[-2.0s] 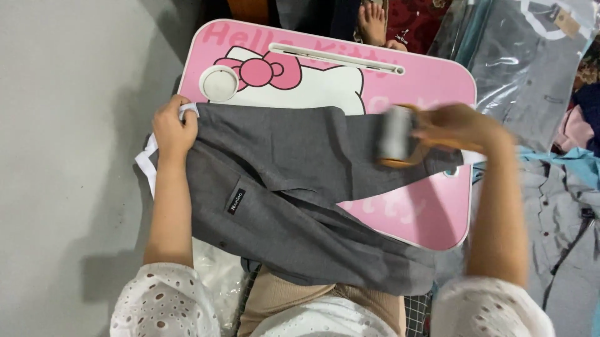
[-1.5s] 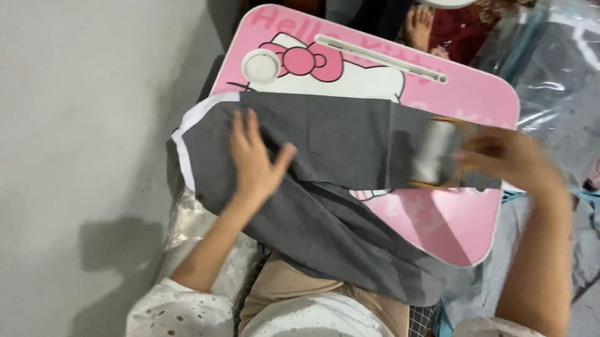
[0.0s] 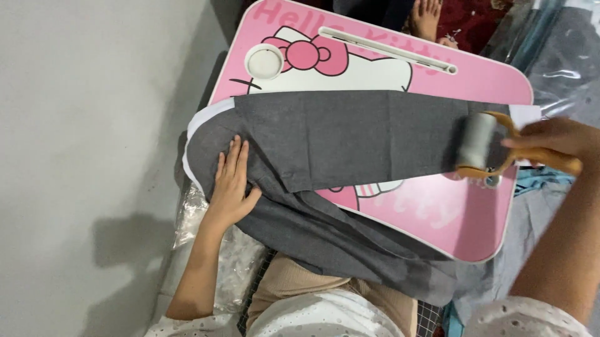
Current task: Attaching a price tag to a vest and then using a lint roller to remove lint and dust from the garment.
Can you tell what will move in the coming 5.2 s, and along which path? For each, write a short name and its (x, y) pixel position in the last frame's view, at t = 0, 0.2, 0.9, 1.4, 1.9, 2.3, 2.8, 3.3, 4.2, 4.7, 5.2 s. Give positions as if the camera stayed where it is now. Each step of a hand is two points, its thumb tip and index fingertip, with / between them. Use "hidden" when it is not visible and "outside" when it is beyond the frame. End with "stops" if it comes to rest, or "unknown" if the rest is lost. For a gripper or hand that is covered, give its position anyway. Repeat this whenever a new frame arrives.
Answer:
gray shirt with white trim: (305, 185) (305, 185) (305, 185) (305, 185) (305, 185) (313, 171) (322, 190) (339, 202) outside (385, 57) (395, 35)
lint roller with orange handle: (491, 147) (480, 144) (528, 159) (423, 96) (567, 219) (522, 257) (524, 252) stops
left hand: (255, 187)/(245, 140) (255, 187)/(245, 142) (253, 188)/(245, 146) (254, 183)/(248, 142) (256, 178)/(237, 128) (271, 150)/(261, 94) (257, 214)/(249, 148) (289, 239)/(291, 209) outside (299, 37)/(282, 22) outside
right hand: (503, 140)/(516, 147) (491, 141)/(505, 149) (527, 152)/(546, 158) (418, 92)/(424, 98) (569, 222)/(563, 225) (515, 247)/(539, 256) (415, 257)/(440, 224) (387, 273)/(404, 223) outside (453, 111)/(472, 63) (568, 48)/(567, 21)

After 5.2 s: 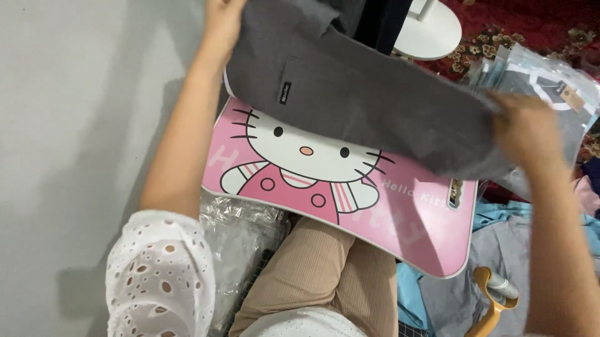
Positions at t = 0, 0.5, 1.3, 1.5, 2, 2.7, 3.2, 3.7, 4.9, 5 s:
gray shirt with white trim: (361, 98) (351, 168) (357, 171) (354, 163) (348, 152) (331, 155) (333, 138) (338, 163) stops
lint roller with orange handle: (494, 296) (494, 296) (494, 296) (494, 296) (494, 296) (494, 296) (494, 296) (494, 296) (462, 160) (463, 121)
left hand: outside (179, 183)/(182, 184) (302, 73)/(301, 72) (305, 52)/(309, 53) (307, 51)/(310, 19) (309, 107)/(301, 82) (310, 114)/(299, 89) (312, 108)/(302, 84) (359, 173)/(358, 141) (358, 173)/(356, 142)
right hand: (497, 112)/(493, 93) (424, 271)/(412, 239) (440, 151)/(455, 122) (436, 153)/(445, 128) (465, 143)/(501, 119) (366, 128)/(383, 105) (370, 135)/(384, 112) (427, 151)/(435, 129) (463, 191)/(473, 166) (460, 150)/(469, 131)

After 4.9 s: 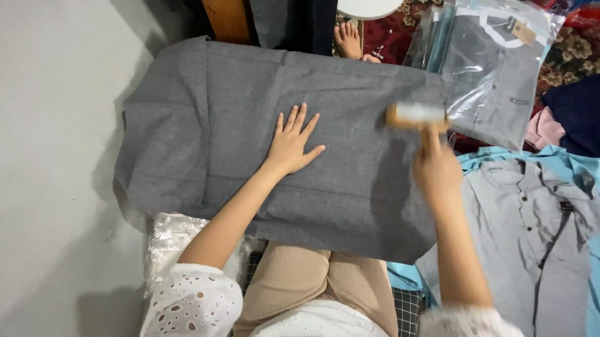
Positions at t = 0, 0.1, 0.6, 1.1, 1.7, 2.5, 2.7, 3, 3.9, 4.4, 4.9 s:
gray shirt with white trim: (286, 150) (286, 150) (286, 150) (286, 150) (286, 150) (286, 150) (286, 150) (286, 150) (306, 149) stops
lint roller with orange handle: (419, 120) (417, 81) (409, 227) (348, 74) (409, 224) (403, 217) (337, 171) (296, 145) (396, 138) (381, 177) (295, 118)
left hand: (323, 147)/(317, 115) (322, 148)/(316, 116) (323, 149)/(318, 117) (322, 148)/(307, 105) (311, 132)/(303, 102) (256, 112)/(272, 96) (239, 114)/(272, 101) (219, 117)/(260, 100) (328, 142)/(317, 111) (331, 137)/(323, 110) (219, 121)/(219, 122)
right hand: (422, 151)/(429, 125) (417, 110)/(423, 90) (416, 272)/(420, 234) (360, 106)/(357, 78) (448, 263)/(426, 226) (457, 246)/(419, 220) (380, 193)/(349, 159) (338, 168)/(314, 142) (425, 185)/(423, 149) (423, 199)/(417, 177) (316, 148)/(314, 128)

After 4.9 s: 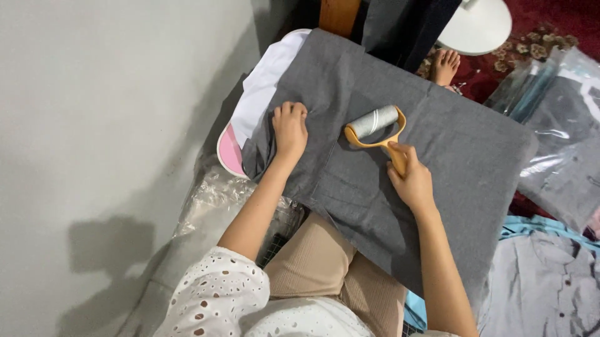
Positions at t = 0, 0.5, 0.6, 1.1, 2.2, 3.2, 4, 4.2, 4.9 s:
gray shirt with white trim: (370, 159) (367, 168) (366, 167) (365, 173) (365, 173) (365, 173) (362, 172) (364, 157) (364, 157)
lint roller with orange handle: (378, 131) (386, 137) (387, 136) (391, 136) (397, 141) (403, 139) (397, 146) (379, 180) (294, 177)
left hand: (304, 114)/(304, 115) (236, 166)/(241, 168) (230, 198)/(236, 200) (249, 178)/(234, 151) (263, 177)/(252, 159) (260, 180)/(249, 162) (239, 228)/(241, 233) (237, 189)/(214, 176) (206, 172)/(207, 167)
right hand: (389, 166)/(395, 146) (396, 171)/(404, 151) (396, 172)/(404, 152) (397, 171)/(406, 150) (395, 178)/(408, 157) (399, 176)/(413, 155) (405, 180)/(410, 163) (409, 209)/(403, 191) (320, 194)/(316, 180)

